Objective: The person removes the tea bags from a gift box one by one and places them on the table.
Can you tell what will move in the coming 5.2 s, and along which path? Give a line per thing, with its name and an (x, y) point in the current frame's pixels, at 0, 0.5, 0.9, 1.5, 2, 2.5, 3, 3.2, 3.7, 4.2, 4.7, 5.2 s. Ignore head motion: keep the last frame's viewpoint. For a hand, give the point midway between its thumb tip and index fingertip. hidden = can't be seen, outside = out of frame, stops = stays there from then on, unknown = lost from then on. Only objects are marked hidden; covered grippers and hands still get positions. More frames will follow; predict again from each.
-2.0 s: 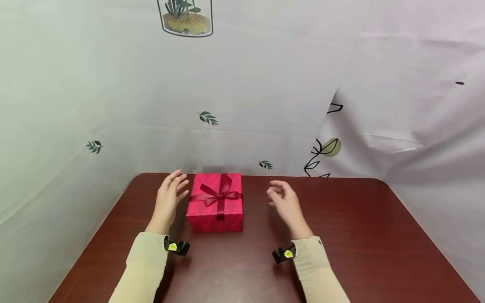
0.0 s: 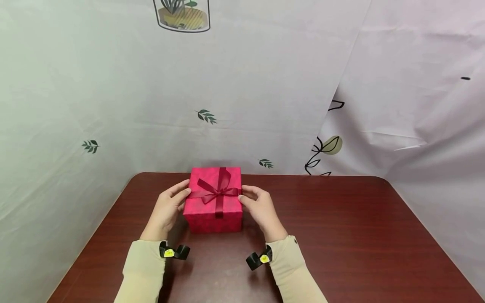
red gift box lid with ribbon bow: (214, 191) (207, 188) (194, 188) (172, 191) (156, 193) (150, 201) (156, 207) (159, 207) (162, 209) (158, 209) stops
left hand: (184, 185) (176, 181) (162, 178) (137, 178) (120, 182) (116, 194) unknown
right hand: (237, 193) (231, 192) (217, 197) (190, 207) (171, 208) (160, 218) (162, 222) (164, 224) (165, 228) (164, 234) (185, 224) (212, 193)

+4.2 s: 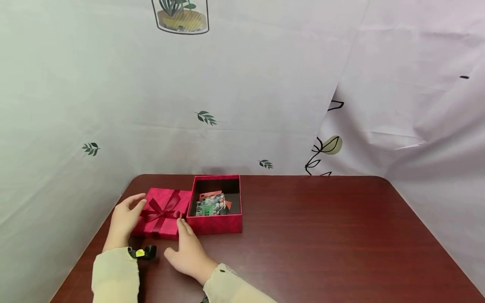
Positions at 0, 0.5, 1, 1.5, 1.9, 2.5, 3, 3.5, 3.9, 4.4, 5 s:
tea bag with green label: (208, 209) (208, 209) (208, 209) (208, 209) (208, 209) (208, 209) (208, 209) (208, 207) (208, 205) (211, 199) (231, 190)
left hand: (136, 199) (151, 183) (186, 190) (194, 197) unknown
right hand: (165, 235) (185, 225) (212, 194) (212, 192) (211, 196) (212, 202) (212, 206) (210, 204) (208, 197) (215, 187) (242, 178)

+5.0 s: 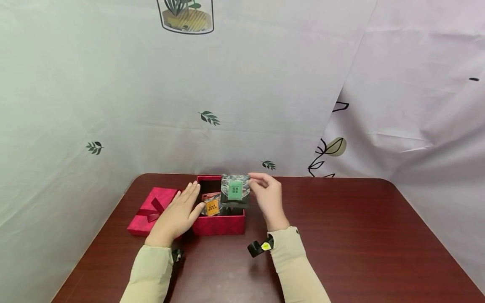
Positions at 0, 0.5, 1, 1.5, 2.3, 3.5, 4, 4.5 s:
tea bag with green label: (235, 191) (256, 187) (261, 192) (257, 200) stops
right hand: (245, 179) (267, 177) (271, 183) (268, 191) (260, 186) (217, 185) (214, 189) (214, 193)

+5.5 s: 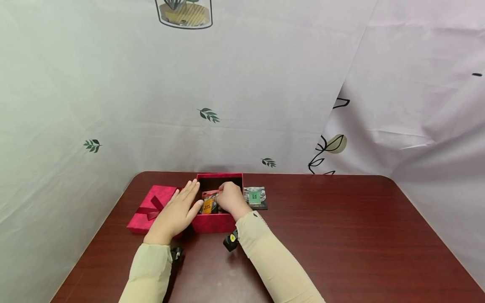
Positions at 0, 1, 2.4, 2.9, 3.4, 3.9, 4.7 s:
tea bag with orange label: (208, 205) (210, 198) (261, 181) (278, 184) (281, 193) (280, 197) (280, 198)
right hand: (212, 194) (212, 192) (271, 176) (286, 179) (289, 188) (291, 192) (283, 180)

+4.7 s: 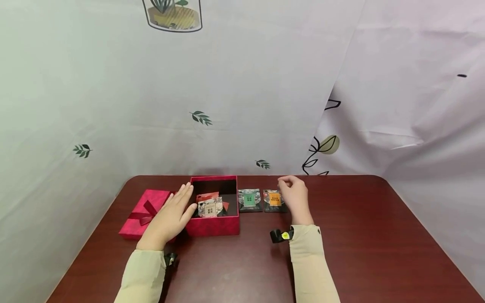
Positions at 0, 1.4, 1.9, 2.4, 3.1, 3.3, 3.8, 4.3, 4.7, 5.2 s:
tea bag with beige label: (211, 210) (211, 210) (211, 210) (211, 210) (205, 210) (205, 210) (204, 209) (202, 206) (202, 203) (204, 199)
right hand: (277, 181) (219, 187) (210, 196) (207, 203) (207, 206) (207, 205) (205, 207) (205, 197) (204, 195) (205, 190)

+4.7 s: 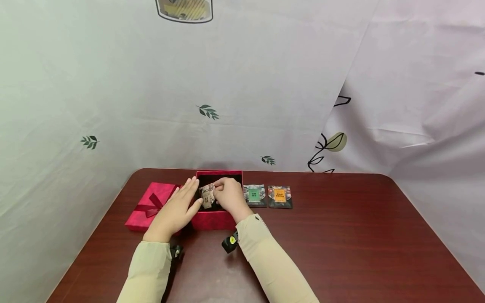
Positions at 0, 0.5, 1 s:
tea bag with beige label: (208, 198) (210, 194) (222, 189)
right hand: (209, 189) (211, 185) (227, 181)

